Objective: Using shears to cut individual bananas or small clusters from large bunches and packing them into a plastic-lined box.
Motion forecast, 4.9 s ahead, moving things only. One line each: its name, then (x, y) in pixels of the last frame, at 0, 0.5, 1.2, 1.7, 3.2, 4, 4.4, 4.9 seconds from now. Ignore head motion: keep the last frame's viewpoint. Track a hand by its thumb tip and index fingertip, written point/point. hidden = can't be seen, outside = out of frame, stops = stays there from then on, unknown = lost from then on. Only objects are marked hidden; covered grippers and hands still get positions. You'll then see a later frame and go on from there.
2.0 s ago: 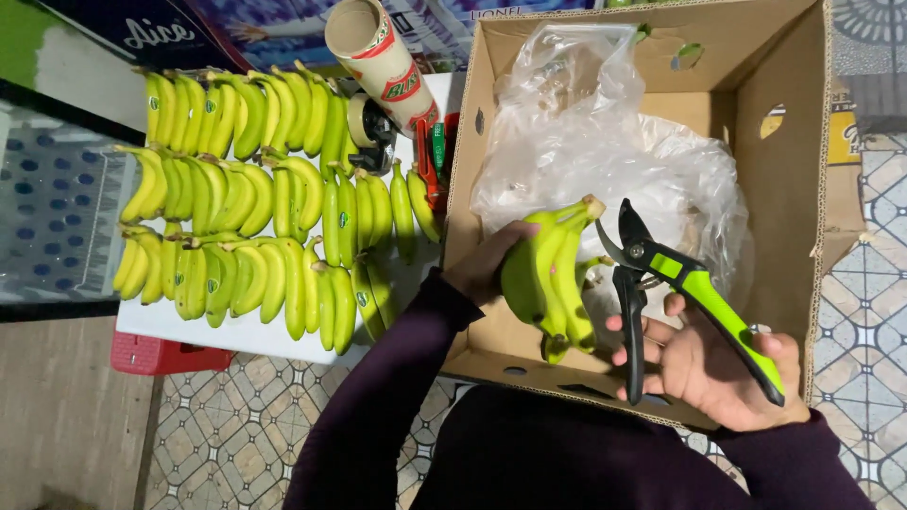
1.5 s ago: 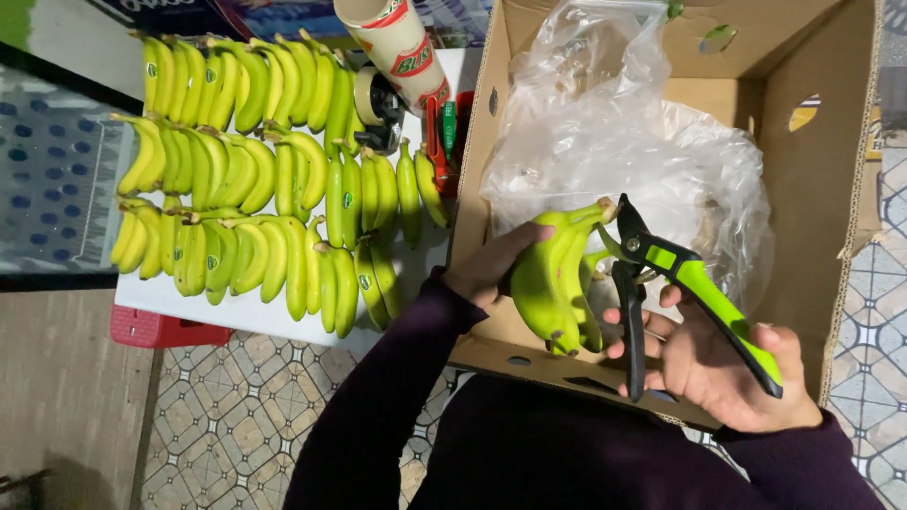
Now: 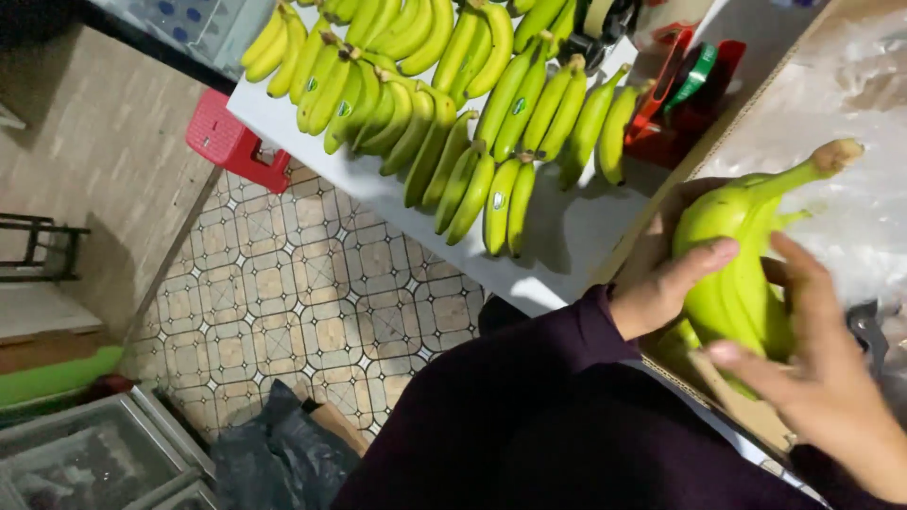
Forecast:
green and black pruning shears: (867, 333) (867, 333) (867, 333) (867, 333) (867, 333) (855, 343) (844, 346) (837, 343)
small green banana cluster: (734, 262) (519, 230) (549, 214) (545, 230) stops
green banana with sticker: (700, 321) (700, 321) (700, 321) (700, 321) outside (789, 296) (787, 270) (779, 261)
plain yellow-green banana: (751, 275) (751, 275) (751, 275) (751, 275) (715, 327) (745, 277) (725, 268) (721, 259)
left hand: (723, 243)/(729, 191) (517, 229)/(519, 208) (495, 237)/(513, 226) (537, 223)/(545, 201) (752, 326)/(753, 344) (812, 280)/(798, 285) (768, 266)/(810, 270) (754, 252)/(803, 251)
right hand: (738, 344)/(797, 243) (498, 253)/(522, 232) (520, 240)/(576, 217) (576, 302)/(578, 264) outside (804, 352)/(867, 357) (768, 373)/(835, 372) (763, 353)/(829, 368)

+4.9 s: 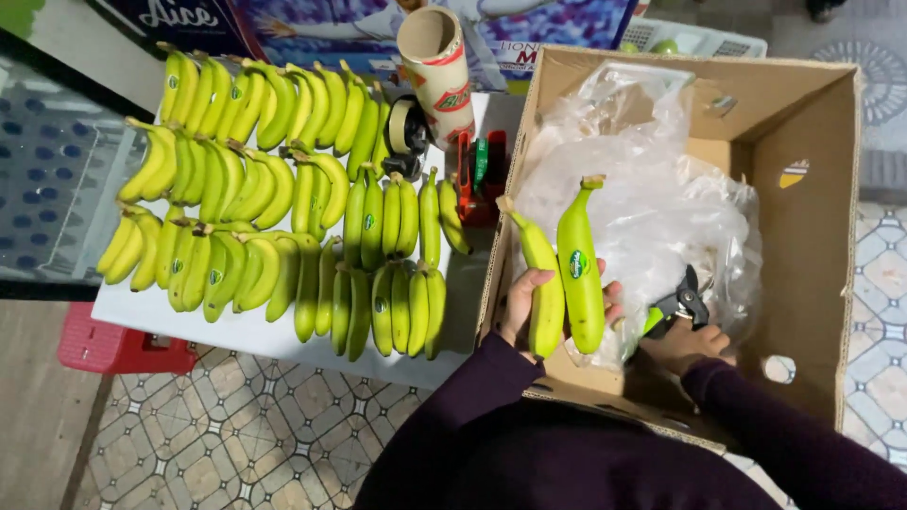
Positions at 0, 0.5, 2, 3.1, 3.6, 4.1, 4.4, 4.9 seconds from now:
green and black pruning shears: (680, 305) (671, 311) (653, 303) (662, 302) (645, 331) (655, 331) (659, 332) (666, 314)
green banana with sticker: (580, 272) (575, 265) (604, 265) (589, 254) (562, 244) (561, 243) (568, 246) (599, 286)
plain yellow-green banana: (543, 286) (537, 283) (579, 311) (573, 307) (568, 294) (568, 291) (570, 294) (559, 293)
left hand: (553, 275)/(586, 259) (549, 269)/(583, 256) (609, 309)/(599, 255) (602, 299)/(570, 247) (594, 283)/(568, 257) (594, 293)/(568, 261) (588, 304)/(567, 266) (581, 290)/(611, 280)
right hand: (637, 337)/(686, 326) (612, 329)/(675, 331) (677, 369)/(654, 298) (682, 373)/(677, 305) (661, 405)/(660, 309) (678, 408)/(667, 311) (683, 405)/(670, 321) (667, 346)/(704, 297)

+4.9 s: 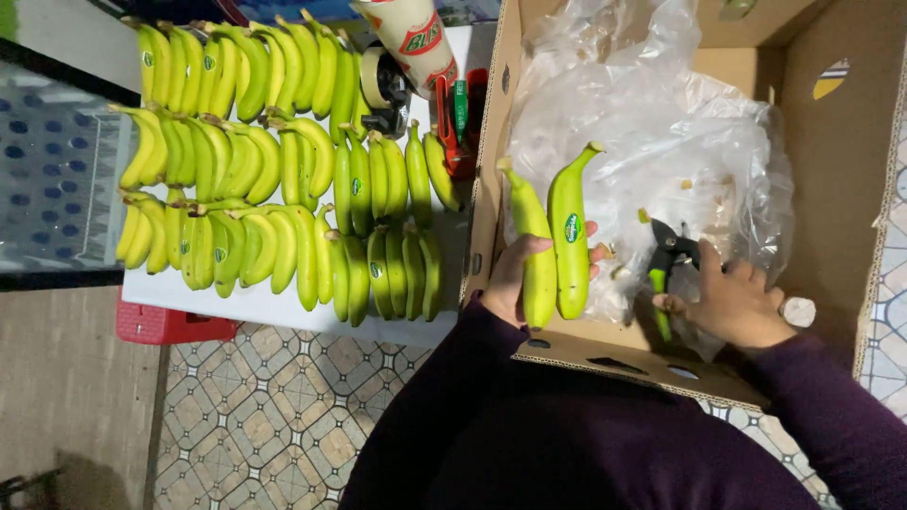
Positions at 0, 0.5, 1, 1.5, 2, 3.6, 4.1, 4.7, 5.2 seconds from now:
green banana with sticker: (570, 238) (546, 238) (381, 284) (450, 243) (474, 265) (475, 283) stops
plain yellow-green banana: (534, 248) (509, 280) (301, 302) (405, 253) (431, 276) stops
plastic-lined cardboard box: (687, 184) (687, 184) (687, 184) (687, 184) (687, 184) (683, 181) (665, 150) (554, 159) outside
left hand: (549, 244)/(590, 229) (532, 265)/(524, 236) (340, 297)/(342, 271) (350, 309)/(350, 276) (407, 323)/(429, 295) (503, 347)/(471, 280) (503, 359)/(483, 308) outside outside
right hand: (660, 294)/(705, 237) (557, 295)/(568, 263) (362, 354)/(395, 302) (425, 292)/(453, 261) (457, 311)/(477, 296) unknown

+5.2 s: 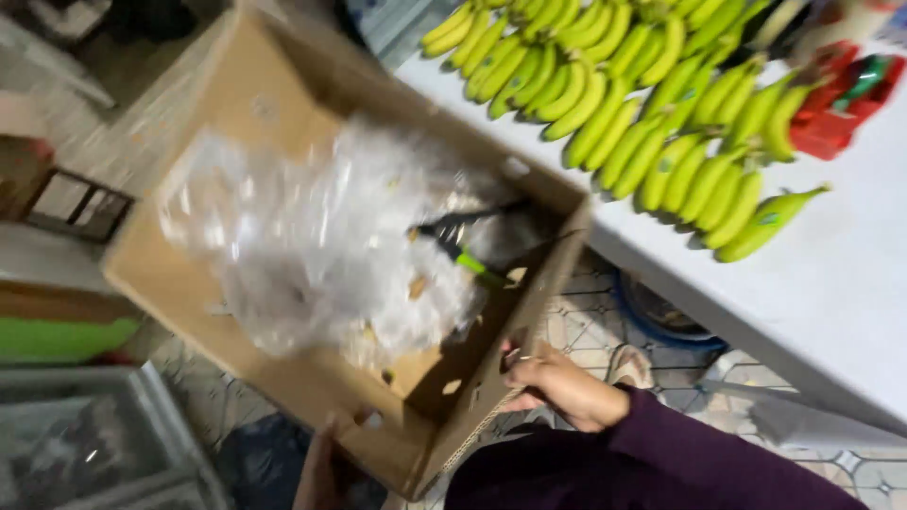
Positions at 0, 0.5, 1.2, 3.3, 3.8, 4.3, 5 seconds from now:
plastic-lined cardboard box: (354, 255) (346, 379) (355, 386) hidden hidden hidden hidden
red tape dispenser with green tape: (842, 99) (842, 99) (842, 99) (842, 99) (842, 99) (842, 99) outside
left hand: (341, 428)/(364, 413) (402, 487)/(403, 474) (417, 444)/(417, 460) unknown
right hand: (509, 378)/(503, 354) (494, 394)/(500, 397) (663, 399)/(664, 393) unknown

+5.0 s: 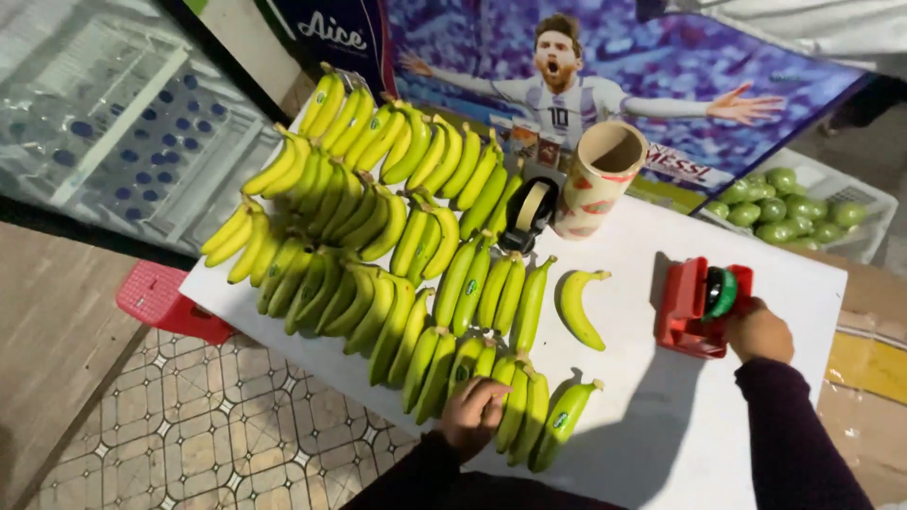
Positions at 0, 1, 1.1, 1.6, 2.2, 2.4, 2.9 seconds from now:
green banana with sticker: (561, 424) (561, 424) (561, 424) (611, 374) (593, 384) (592, 381) (589, 397)
plain yellow-green banana: (533, 415) (533, 415) (533, 415) (533, 415) (533, 415) (533, 415) (549, 389)
roll of plastic wrap with red print: (597, 180) (758, 440) (776, 469) outside (639, 507) (607, 492) (587, 489)
left hand: (494, 402)/(507, 390) (528, 449)/(537, 439) (564, 460)/(570, 446) (606, 394)/(604, 354) (582, 486)/(591, 465) (548, 447)/(547, 421) (548, 414)/(532, 387)

